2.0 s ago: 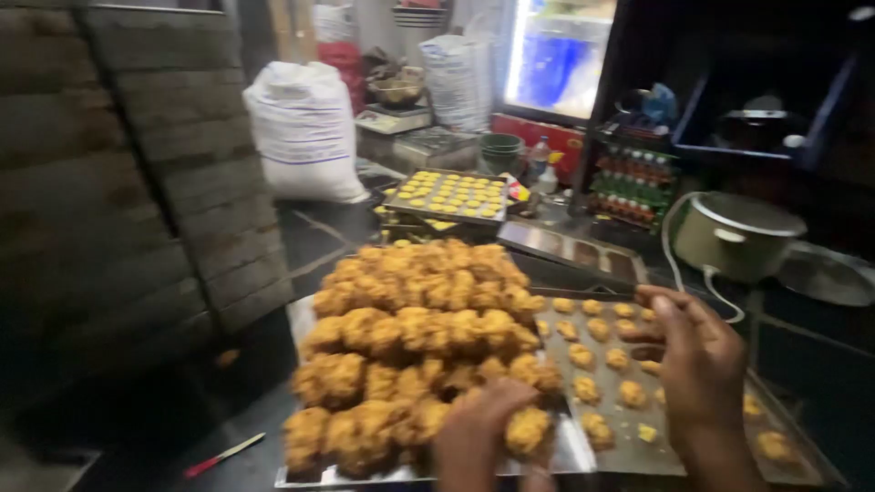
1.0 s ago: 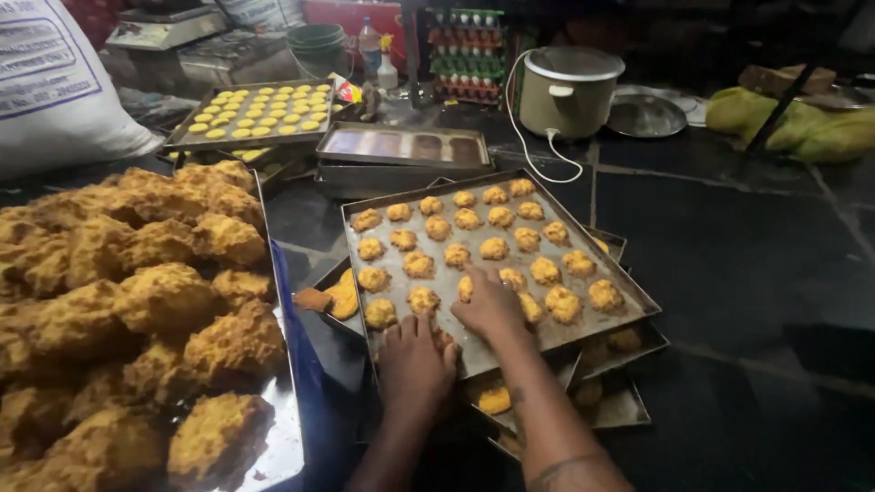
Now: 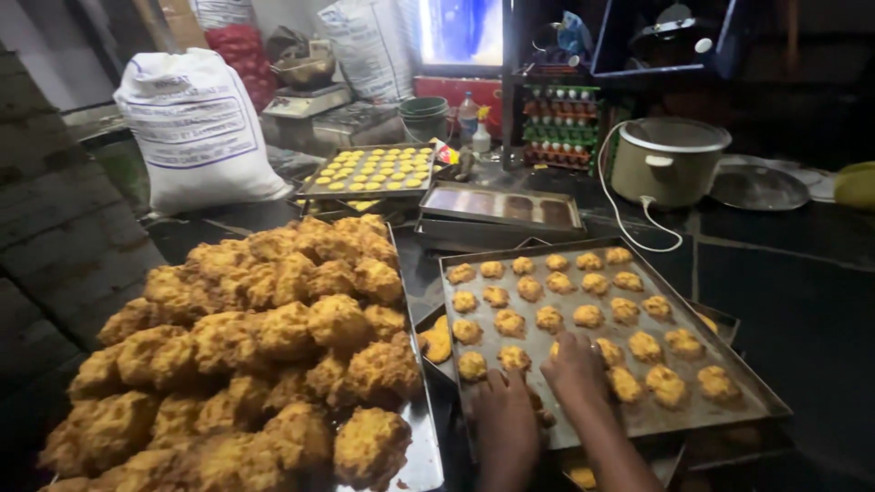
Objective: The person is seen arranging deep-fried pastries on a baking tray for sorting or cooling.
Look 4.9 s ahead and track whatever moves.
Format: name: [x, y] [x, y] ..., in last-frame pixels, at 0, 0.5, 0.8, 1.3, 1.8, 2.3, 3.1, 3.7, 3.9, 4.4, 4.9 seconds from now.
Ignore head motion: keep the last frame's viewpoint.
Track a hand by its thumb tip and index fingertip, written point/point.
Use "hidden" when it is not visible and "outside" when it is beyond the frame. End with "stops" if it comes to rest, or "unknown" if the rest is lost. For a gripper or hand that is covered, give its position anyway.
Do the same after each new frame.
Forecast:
golden lumpy pastry: [562, 351] [561, 354] [558, 350] [561, 358] [562, 359] [566, 363] [527, 300] [374, 288] [366, 294] [369, 304] [369, 304]
golden lumpy pastry: [526, 406] [523, 406] [518, 401] [521, 404] [521, 406] [519, 406] hidden hidden hidden hidden [518, 280]
left hand: [527, 395]/[514, 376] [540, 421]/[511, 383] [539, 419]/[516, 388] [547, 418]/[512, 388] [545, 420]/[513, 390] [543, 418]/[511, 392] [536, 418]/[513, 393] [529, 464]/[510, 439] [526, 441]/[510, 414] [541, 415]/[532, 379] [511, 270]/[503, 245]
right hand: [548, 360]/[559, 336] [536, 368]/[558, 343] [541, 368]/[560, 341] [540, 369]/[559, 341] [546, 362]/[551, 338] [545, 368]/[561, 347] [508, 323]/[534, 295] [359, 309]/[382, 290] [350, 316]/[374, 291] [559, 322]/[564, 323] [552, 294]/[548, 271]

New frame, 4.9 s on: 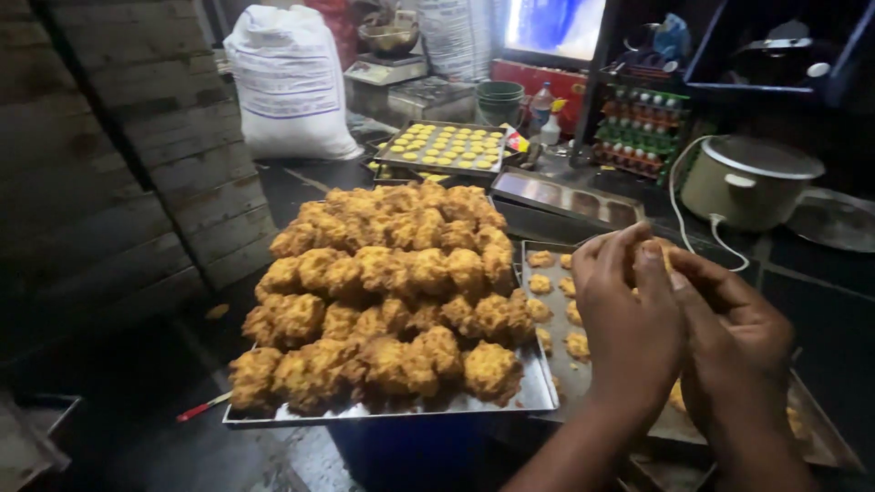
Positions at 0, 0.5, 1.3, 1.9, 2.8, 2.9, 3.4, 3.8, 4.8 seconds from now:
golden lumpy pastry: [651, 260] [421, 242] [284, 309] [259, 318] stops
golden lumpy pastry: [685, 379] [685, 379] [685, 379] [685, 379] hidden hidden hidden hidden [664, 391]
golden lumpy pastry: hidden hidden hidden hidden [723, 414] [722, 413] [722, 412] [715, 408] [712, 399]
left hand: [649, 250]/[641, 228] [428, 264]/[407, 204] [273, 317]/[252, 253] [606, 436]/[617, 409] [645, 444]/[622, 399] [645, 443]/[622, 399] [637, 441]/[617, 399] [631, 436]/[613, 395] [693, 390]/[687, 385]
right hand: [676, 277]/[670, 258] [621, 288]/[616, 272] [628, 292]/[627, 276] [663, 297]/[664, 285] [652, 390]/[682, 382] [645, 392]/[672, 385] [639, 387]/[671, 379] [641, 391]/[673, 377] [714, 410]/[721, 389]

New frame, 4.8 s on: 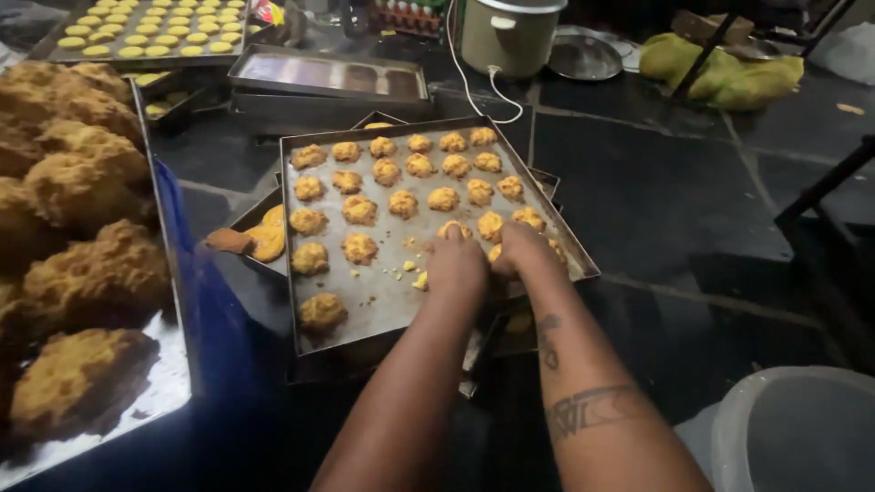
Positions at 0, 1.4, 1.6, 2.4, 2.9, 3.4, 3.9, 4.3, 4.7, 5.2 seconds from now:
golden lumpy pastry: [457, 267] [455, 267] [425, 246] [188, 88] outside outside outside stops
golden lumpy pastry: [503, 256] [509, 258] [512, 265] [393, 202] [263, 189] outside outside outside stops
left hand: [479, 258]/[475, 253] [478, 254]/[461, 221] [466, 246]/[449, 210] [192, 125]/[90, 56] outside outside outside outside [486, 184]/[484, 178] [357, 245]/[347, 238]
right hand: [501, 269]/[506, 245] [493, 261]/[512, 233] [496, 252]/[512, 236] [364, 229]/[383, 177] [203, 247]/[242, 167] outside outside outside/[12, 153] [443, 205]/[453, 186] [430, 238]/[448, 201]

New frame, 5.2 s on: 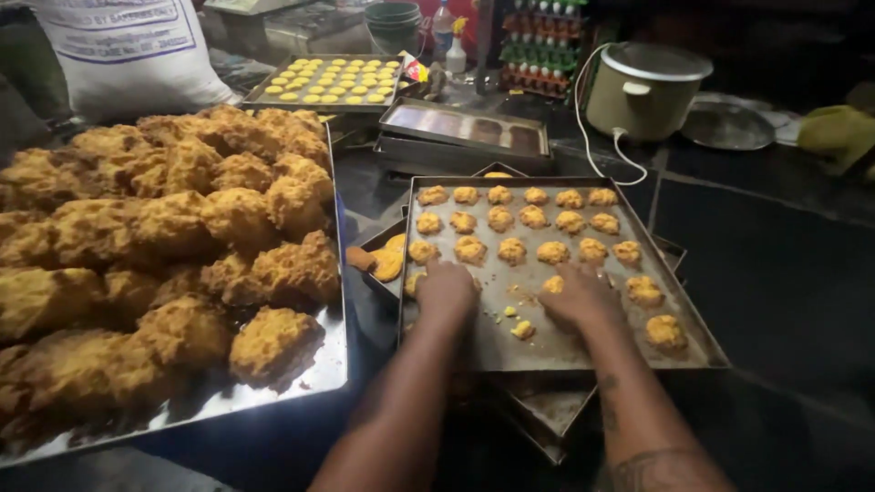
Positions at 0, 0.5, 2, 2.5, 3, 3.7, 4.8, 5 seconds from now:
golden lumpy pastry: [462, 284] [461, 289] [460, 295] [460, 294] [471, 299] hidden [82, 144] [109, 147]
golden lumpy pastry: [558, 286] [558, 291] [561, 296] [564, 296] [598, 270] [547, 292] [131, 76] [122, 92]
left hand: [466, 292]/[457, 284] [463, 280]/[462, 275] [466, 291]/[464, 277] [466, 292]/[462, 271] [488, 308]/[459, 284] [507, 125]/[499, 99] [49, 156]/[74, 122] [53, 158]/[95, 132]
right hand: [538, 297]/[561, 262] [530, 306]/[561, 281] [544, 311]/[562, 280] [547, 316]/[567, 275] [579, 280]/[583, 267] [547, 285]/[539, 273] [41, 97]/[80, 56] [45, 118]/[113, 95]

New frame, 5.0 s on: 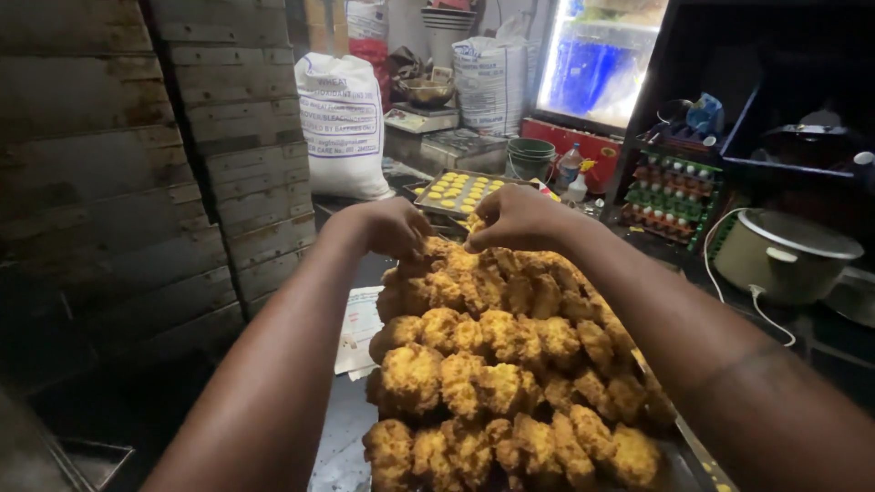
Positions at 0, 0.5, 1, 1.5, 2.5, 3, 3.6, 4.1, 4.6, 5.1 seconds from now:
golden lumpy pastry: [477, 225] [454, 239] [456, 256] stops
golden lumpy pastry: hidden hidden hidden hidden [624, 419] [623, 425] [623, 425] [627, 425] [576, 336] [514, 227]
golden lumpy pastry: hidden hidden hidden hidden [801, 485] [815, 490] [822, 484] [816, 463] [755, 463] [744, 465]
left hand: [418, 257]/[430, 240] [429, 254]/[434, 243] [433, 240]/[435, 237] [813, 304]/[804, 285] [636, 437]/[632, 409] [638, 436]/[630, 418] [636, 426]/[627, 414] [660, 437]/[646, 417] [776, 307]/[763, 282] [534, 251]/[533, 215]
right hand: [471, 246]/[496, 235] [458, 259]/[458, 229] [466, 240]/[470, 225] [821, 365]/[809, 390] outside/[792, 460] outside/[823, 473] outside/[827, 464] [803, 473]/[814, 449] [744, 473]/[765, 457] [736, 478]/[753, 451]

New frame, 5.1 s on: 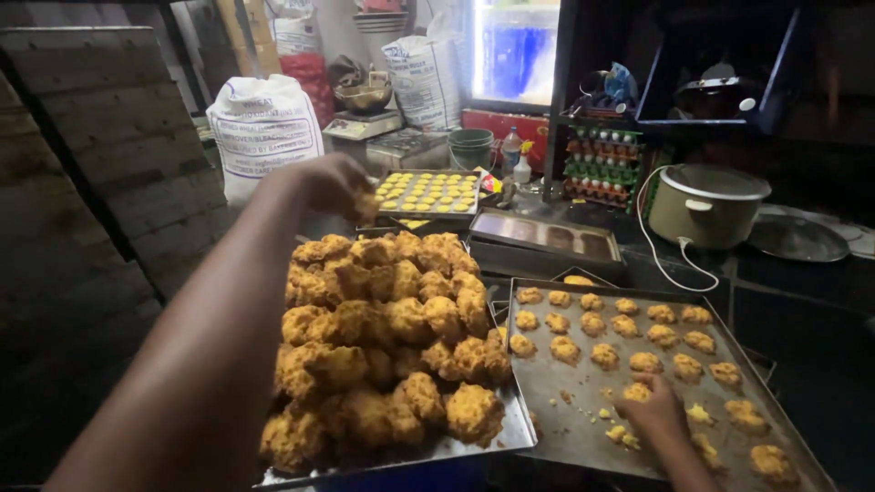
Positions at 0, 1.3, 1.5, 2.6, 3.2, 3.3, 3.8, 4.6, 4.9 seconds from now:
golden lumpy pastry: [364, 205] [355, 235] [357, 229] hidden hidden hidden hidden hidden hidden
golden lumpy pastry: [637, 394] [386, 214] [377, 220] hidden hidden hidden hidden hidden hidden
golden lumpy pastry: [770, 462] [770, 462] [770, 462] [770, 462] [750, 460] [757, 455] [763, 458] [778, 463] [753, 442]
left hand: [375, 224]/[381, 192] [360, 251]/[367, 235] [361, 243]/[366, 225] [396, 221]/[390, 214] [702, 392]/[697, 369] [630, 418]/[620, 413] [528, 432]/[518, 419] [532, 427]/[526, 421] [540, 413]/[540, 411]
right hand: [620, 405]/[637, 379] [382, 224]/[398, 196] [373, 229]/[392, 210] [617, 293]/[609, 296] [702, 440]/[712, 442] [710, 447]/[719, 445] [742, 468]/[747, 457] [746, 472]/[770, 451] [702, 428]/[762, 390]

